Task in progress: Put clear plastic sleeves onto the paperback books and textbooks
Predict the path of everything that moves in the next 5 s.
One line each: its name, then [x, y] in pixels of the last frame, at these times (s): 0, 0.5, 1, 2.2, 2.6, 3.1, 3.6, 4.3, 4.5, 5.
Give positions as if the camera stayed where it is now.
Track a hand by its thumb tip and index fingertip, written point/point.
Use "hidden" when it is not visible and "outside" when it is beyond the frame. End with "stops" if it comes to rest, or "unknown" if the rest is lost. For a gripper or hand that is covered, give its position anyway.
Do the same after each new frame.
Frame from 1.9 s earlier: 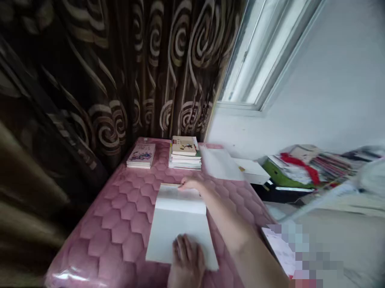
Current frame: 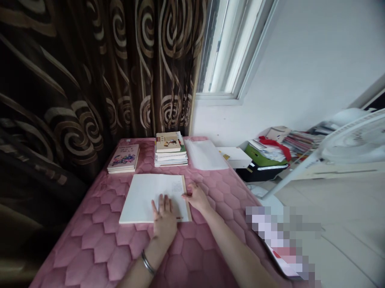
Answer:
beige illustrated paperback book: [157, 198] [157, 198] [157, 198] [156, 198] [157, 198] [159, 198] [176, 194] [164, 195] [163, 195] [172, 193]
left hand: [173, 214]/[177, 199] [195, 232]/[195, 214] [195, 233]/[195, 214] [195, 229]/[196, 218] [194, 227]/[197, 217] [126, 203]/[126, 203] [147, 198]/[145, 199] [149, 200]/[146, 199] [147, 199]/[146, 199] [144, 200]/[146, 197]
right hand: [184, 196]/[187, 189] [184, 187]/[190, 182] [183, 176]/[190, 172] [186, 175]/[189, 176] [185, 197]/[187, 200] [187, 196]/[188, 199] [202, 190]/[202, 192] [173, 194]/[166, 193] [173, 195]/[167, 189] [196, 186]/[184, 179]

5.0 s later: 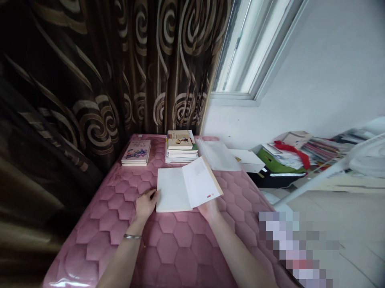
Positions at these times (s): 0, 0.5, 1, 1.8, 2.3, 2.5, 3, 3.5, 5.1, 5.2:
beige illustrated paperback book: [182, 188] [174, 189] [173, 189] [175, 188] [174, 188] [176, 188] [183, 176] [178, 189] stops
left hand: [156, 192]/[157, 190] [155, 192]/[158, 191] [155, 193]/[158, 193] [161, 196]/[159, 195] [161, 194]/[161, 192] [163, 190]/[161, 192] [163, 178]/[168, 183] [164, 189]/[159, 183] [161, 180]/[163, 179] [161, 179]/[163, 180]

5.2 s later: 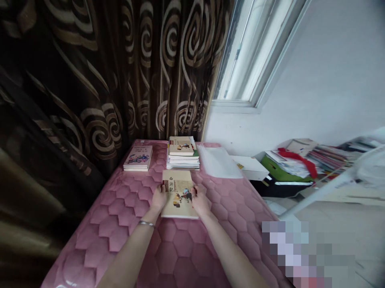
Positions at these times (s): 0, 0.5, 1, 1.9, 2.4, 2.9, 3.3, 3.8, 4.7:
left hand: [162, 185]/[164, 185] [167, 196]/[167, 189] [171, 205]/[178, 198] [162, 204]/[166, 197] [163, 191]/[165, 191] unknown
right hand: [193, 189]/[191, 188] [192, 190]/[190, 189] [192, 190]/[190, 190] [191, 190]/[192, 194] [191, 190]/[192, 195] [193, 187]/[193, 192] [192, 187]/[192, 193] [192, 187]/[192, 193] [195, 203]/[190, 201]

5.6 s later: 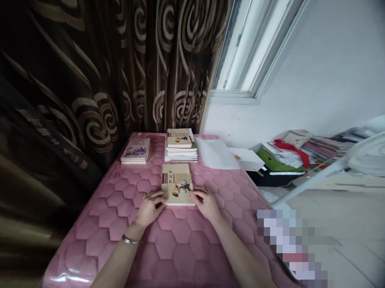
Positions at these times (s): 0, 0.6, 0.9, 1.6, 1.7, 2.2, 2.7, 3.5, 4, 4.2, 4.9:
left hand: [163, 203]/[167, 201] [164, 203]/[167, 202] [167, 204]/[171, 203] [163, 202]/[163, 207] [162, 202]/[162, 207] [162, 202]/[161, 208] [163, 202]/[162, 207] [165, 193]/[162, 194] [163, 199]/[162, 192] [173, 206]/[178, 200] [152, 188]/[157, 186]
right hand: [193, 193]/[189, 193] [194, 194]/[189, 193] [183, 204]/[179, 200] [186, 202]/[184, 206] [192, 202]/[189, 206] [197, 202]/[195, 206] [197, 202]/[196, 206] [191, 192]/[190, 192] [181, 168]/[180, 164] [181, 168]/[182, 167] [190, 173]/[194, 176]

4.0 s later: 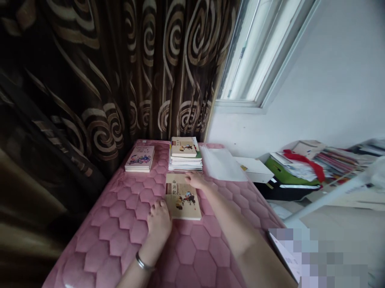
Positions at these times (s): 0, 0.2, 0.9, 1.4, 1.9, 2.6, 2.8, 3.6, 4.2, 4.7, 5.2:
left hand: [167, 211]/[166, 203] [178, 220]/[183, 214] [156, 198]/[161, 197] [157, 185]/[161, 186] [165, 203]/[167, 203] [167, 203]/[167, 206] [162, 202]/[160, 205] [158, 203]/[158, 205] [195, 223]/[186, 205] [186, 206]/[184, 199] [164, 185]/[167, 184]
right hand: [186, 178]/[185, 173] [186, 177]/[187, 176] [195, 184]/[199, 187] [203, 195]/[204, 201] [199, 199]/[196, 198] [177, 204]/[177, 206] [192, 204]/[190, 207] [206, 206]/[203, 206] [188, 184]/[186, 178] [190, 186]/[190, 181] [191, 199]/[194, 203]

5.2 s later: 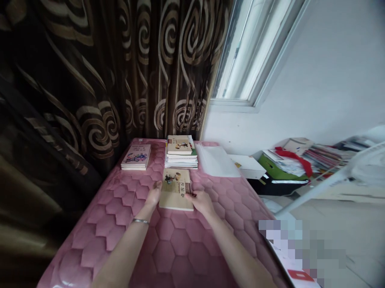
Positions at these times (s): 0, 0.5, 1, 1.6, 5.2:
left hand: [159, 182]/[162, 181] [161, 189]/[161, 183] [168, 207]/[169, 207] [168, 207]/[166, 210] [156, 188]/[158, 185]
right hand: [186, 195]/[189, 199] [187, 193]/[189, 198] [175, 209]/[174, 206] [179, 207]/[179, 209] unknown

